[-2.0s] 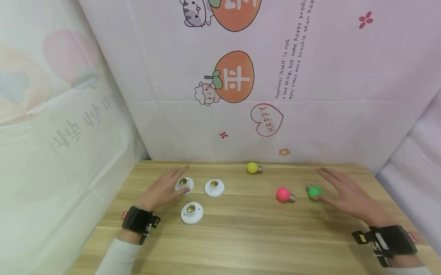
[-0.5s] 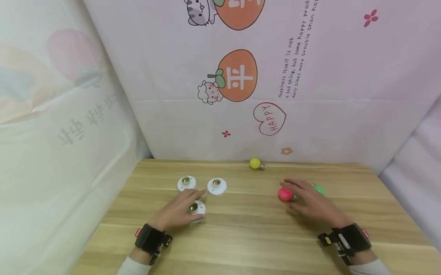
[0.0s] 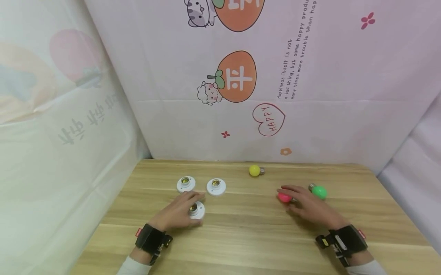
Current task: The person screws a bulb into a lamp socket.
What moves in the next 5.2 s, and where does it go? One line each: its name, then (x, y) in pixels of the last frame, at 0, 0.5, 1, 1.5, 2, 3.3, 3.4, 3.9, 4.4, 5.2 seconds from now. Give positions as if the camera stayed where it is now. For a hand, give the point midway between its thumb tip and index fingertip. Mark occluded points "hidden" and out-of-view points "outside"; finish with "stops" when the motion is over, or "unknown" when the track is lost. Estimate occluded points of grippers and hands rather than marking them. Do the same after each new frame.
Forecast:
pink light bulb: (286, 197) (286, 198) (286, 198) (285, 197) (283, 195) (281, 194) (280, 194) (278, 193) (277, 192) (274, 190)
white lamp socket: (195, 210) (195, 210) (196, 209) (197, 207) (198, 207) (200, 204) (200, 204) (202, 204) (204, 203) (209, 199)
left hand: (208, 209) (207, 212) (207, 211) (207, 209) (208, 209) (208, 206) (208, 206) (212, 207) (215, 207) (220, 203)
right hand: (288, 199) (289, 198) (288, 198) (287, 197) (284, 196) (280, 196) (280, 195) (278, 194) (276, 193) (273, 191)

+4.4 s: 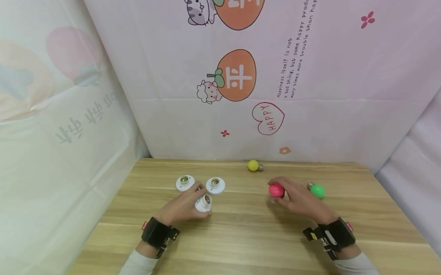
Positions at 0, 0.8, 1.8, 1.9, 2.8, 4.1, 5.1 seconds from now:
pink light bulb: (276, 191) (273, 189) (271, 189) (271, 189) (269, 188) (265, 186) (261, 187)
white lamp socket: (203, 202) (208, 198) (215, 196) (216, 196) (221, 192) (232, 188) (237, 192)
left hand: (214, 206) (219, 202) (225, 201) (226, 201) (230, 196) (243, 193) (248, 198)
right hand: (276, 192) (273, 190) (271, 191) (271, 191) (269, 190) (266, 187) (262, 189)

